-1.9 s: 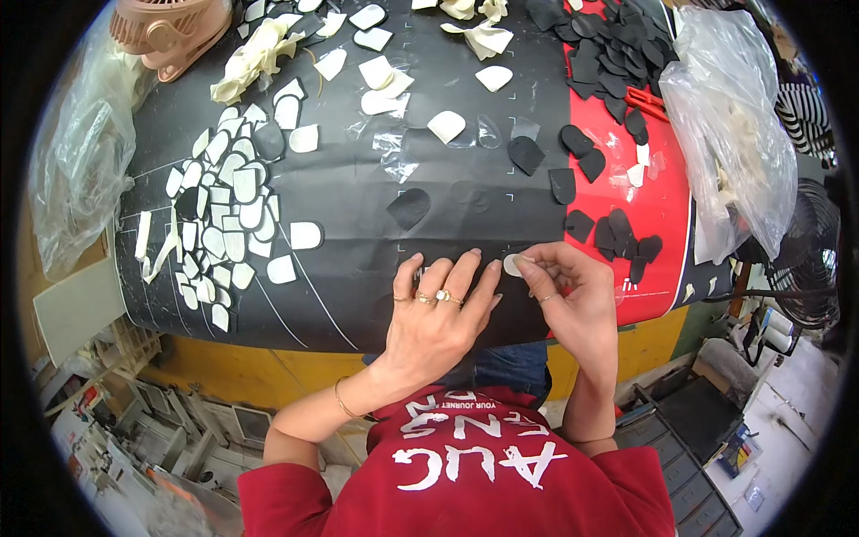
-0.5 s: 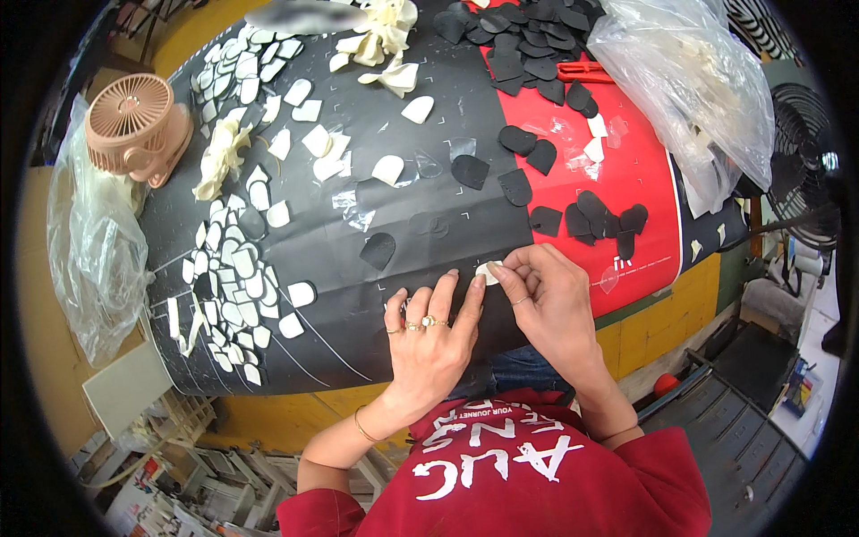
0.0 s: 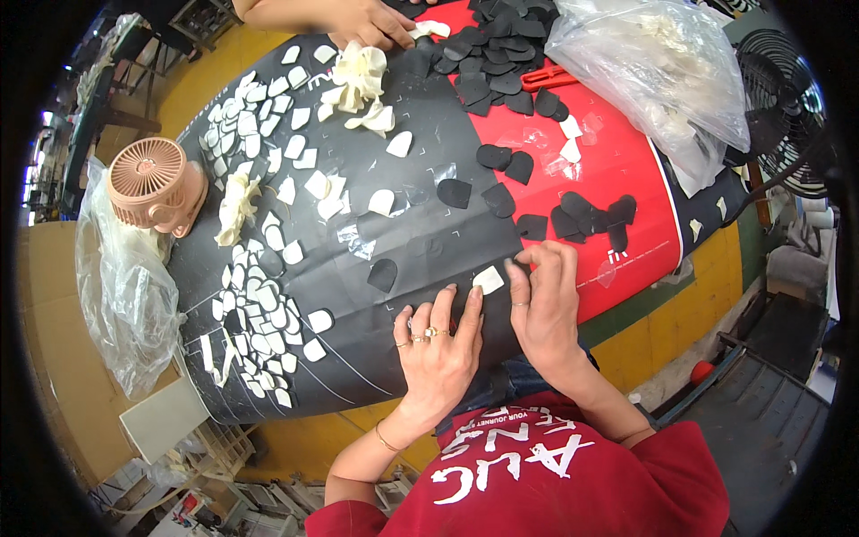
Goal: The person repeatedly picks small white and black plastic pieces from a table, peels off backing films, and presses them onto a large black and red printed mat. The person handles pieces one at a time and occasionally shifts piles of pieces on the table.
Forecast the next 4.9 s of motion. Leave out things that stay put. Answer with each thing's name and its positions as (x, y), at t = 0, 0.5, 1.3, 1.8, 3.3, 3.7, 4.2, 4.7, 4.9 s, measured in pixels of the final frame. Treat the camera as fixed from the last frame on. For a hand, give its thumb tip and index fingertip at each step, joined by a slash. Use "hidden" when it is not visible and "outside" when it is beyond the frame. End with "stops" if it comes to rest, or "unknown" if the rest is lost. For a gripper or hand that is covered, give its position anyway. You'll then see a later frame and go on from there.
white rounded piece: (489, 279) (490, 293) (332, 345) stops
white rounded piece: (381, 203) (381, 203) (381, 203) hidden (474, 322) (458, 286) stops
black rounded piece: (383, 275) (383, 275) (441, 268) hidden (458, 283) (451, 296) (457, 296) (461, 294) hidden
left hand: (469, 322)/(477, 290) (489, 329)/(477, 299) (455, 313)/(449, 284) (450, 296)/(419, 277) (464, 332)/(460, 312) (461, 320)/(447, 296) (461, 322)/(450, 297) stops
right hand: (509, 268)/(526, 250) (503, 319)/(506, 270) (482, 275)/(448, 269) (394, 207)/(359, 195) (494, 318)/(490, 305) (471, 281)/(475, 272) stops

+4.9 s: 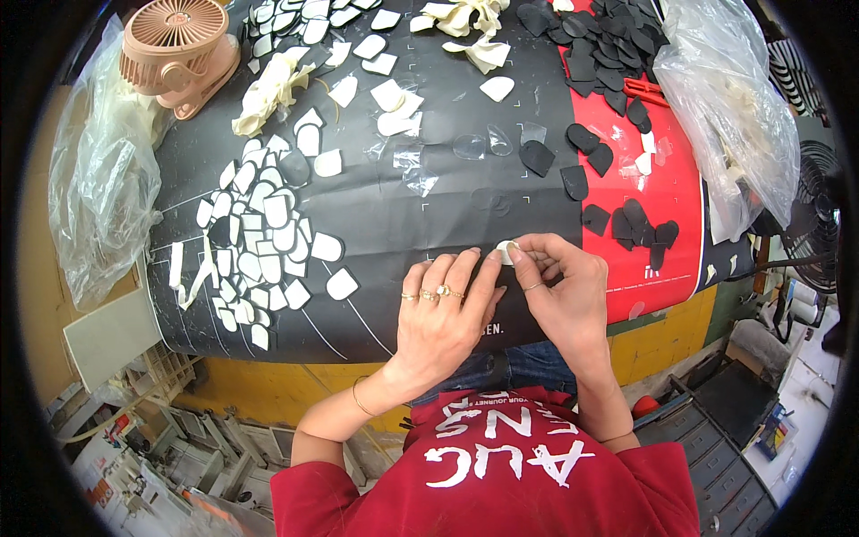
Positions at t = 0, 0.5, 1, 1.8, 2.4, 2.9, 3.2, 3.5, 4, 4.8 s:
white rounded piece: (506, 251) (509, 250) (508, 250) (357, 257) stops
white rounded piece: (497, 89) (497, 89) (497, 89) (497, 89) (486, 87) (515, 291) (500, 301) (499, 314) (530, 257) (507, 241)
black rounded piece: (537, 157) (537, 157) (537, 157) (519, 248) (462, 252) (476, 259) (485, 263) (485, 263) (491, 256) (499, 258)
left hand: (488, 291)/(494, 258) (487, 291)/(491, 256) (479, 284)/(489, 254) (413, 286)/(399, 257) (481, 283)/(476, 244) (485, 294)/(493, 267) (479, 297)/(480, 285) (481, 313)/(485, 291) (497, 288)/(502, 246) (488, 287)/(487, 251)
right hand: (513, 251)/(516, 243) (509, 250)/(524, 243) (531, 233)/(552, 214) (520, 270)/(536, 241) (485, 90)/(502, 88) (521, 298)/(516, 298) (512, 323)/(522, 289) (516, 303)/(517, 292) (544, 253)/(541, 231) (520, 237)/(518, 232)

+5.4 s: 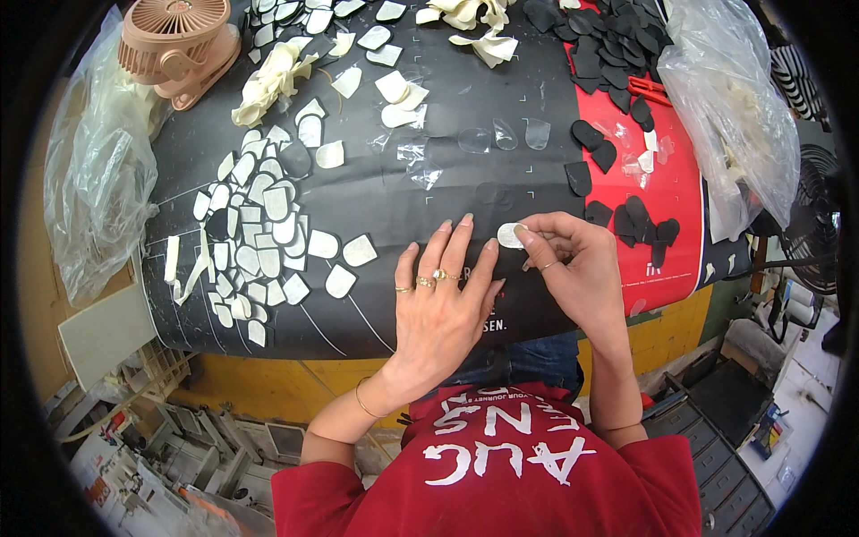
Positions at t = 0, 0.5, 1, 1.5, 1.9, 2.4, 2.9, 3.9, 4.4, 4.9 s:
white rounded piece: (511, 235) (510, 235) (512, 232) (512, 233) (492, 225) (313, 227) stops
black rounded piece: (603, 156) (603, 156) (603, 156) (603, 156) (603, 156) (598, 143) (534, 248) (513, 239) stops
left hand: (491, 284)/(490, 247) (490, 284)/(490, 242) (486, 280)/(493, 235) (483, 281)/(490, 233) (481, 279)/(468, 225) (405, 286)/(323, 248) (495, 289)/(478, 228) (396, 104)/(383, 95) (385, 120)/(387, 113) (512, 258)/(518, 240)
right hand: (524, 234)/(522, 228) (522, 234)/(520, 226) (515, 237)/(520, 230) (519, 226)/(545, 210) (542, 215)/(555, 208) (587, 160)/(594, 138) (553, 254)/(545, 229) (547, 260)/(536, 239) (554, 253)/(558, 229) (548, 275)/(555, 254)

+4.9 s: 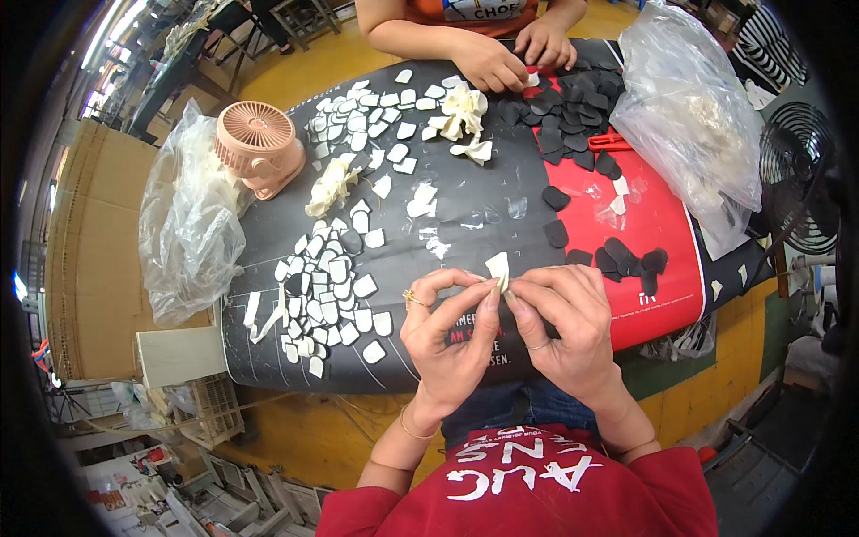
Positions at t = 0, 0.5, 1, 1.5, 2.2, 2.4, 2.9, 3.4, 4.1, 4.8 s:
white rounded piece: (498, 268) (496, 272) (503, 269) (484, 273) (522, 316) (527, 316) (516, 296) stops
white rounded piece: hidden hidden hidden (515, 272) (568, 235) stops
left hand: (492, 294)/(490, 280) (483, 298)/(481, 285) (497, 298)/(493, 280) (468, 287)/(466, 278) (504, 324)/(508, 320) (508, 326)/(509, 316) (500, 327)/(502, 302) (501, 329)/(502, 302) (502, 328)/(506, 298) (500, 327)/(506, 297)
right hand: (512, 300)/(515, 284) (516, 295)/(523, 288) (524, 292)/(528, 284) (540, 286)/(542, 279) (542, 314)/(542, 300) (535, 320)/(532, 311) (523, 297)/(525, 296) (521, 295)/(524, 294) (520, 296)/(529, 293) (534, 278)/(562, 267)

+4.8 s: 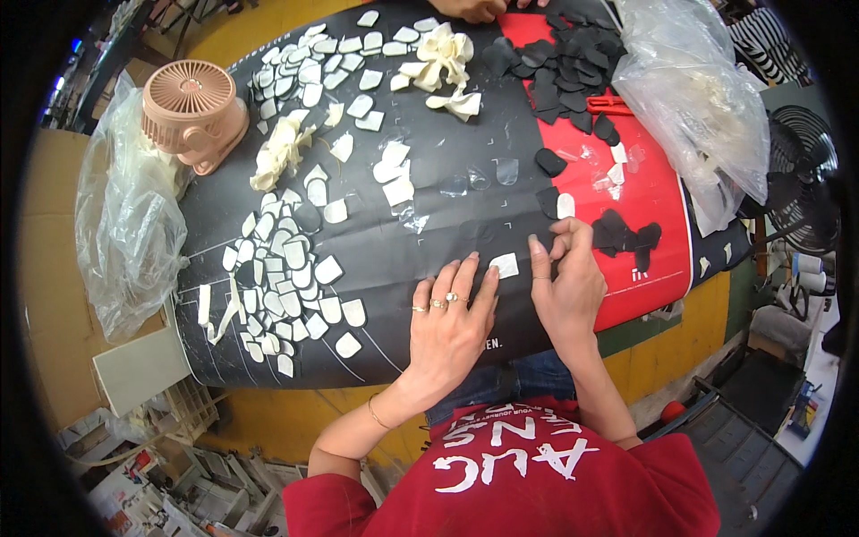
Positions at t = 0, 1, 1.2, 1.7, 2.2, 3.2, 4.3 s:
white rounded piece: (503, 266) (343, 282) stops
white rounded piece: (565, 205) (565, 205) (568, 202) (557, 210) (544, 295) (495, 273) (491, 274)
black rounded piece: (548, 201) (548, 197) (547, 197) (523, 203) (503, 267) (495, 283) (494, 284)
left hand: (483, 303)/(491, 271) (502, 280)/(501, 251) (541, 225)/(541, 183) (510, 235)/(526, 205) (488, 268)/(500, 253) (498, 314)/(493, 285) (493, 317)/(491, 290)
right hand: (522, 250)/(551, 237) (561, 210)/(567, 205) (566, 217)/(571, 210) (557, 214)/(563, 206) (549, 289)/(549, 272) (511, 261)/(511, 255) (504, 262)/(506, 256)

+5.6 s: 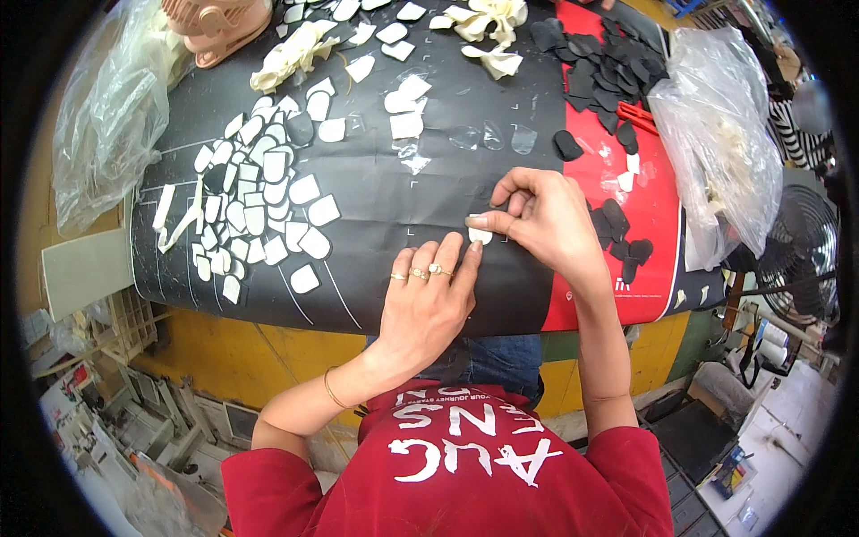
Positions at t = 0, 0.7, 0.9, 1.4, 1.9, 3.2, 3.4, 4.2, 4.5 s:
white rounded piece: (479, 232) (339, 207) stops
white rounded piece: hidden hidden hidden hidden hidden (486, 243) (485, 242) (501, 274) (504, 296)
black rounded piece: (568, 145) (566, 145) (573, 144) (493, 272) (494, 255) hidden hidden (494, 235) (494, 235)
left hand: (459, 285)/(474, 245) (355, 264)/(338, 228) (436, 299)/(440, 269) (487, 292)/(499, 260) (474, 278)/(499, 253) (470, 235)/(463, 231) (470, 236)/(466, 232) (486, 274)/(489, 267) (484, 294)/(488, 284)
right hand: (479, 214)/(505, 203) (557, 162)/(579, 147) (567, 149)/(580, 128) (520, 274)/(527, 220) (511, 271)/(505, 244) (491, 268)/(503, 215) (477, 273)/(486, 220) (507, 274)/(537, 211) (506, 305)/(513, 271)

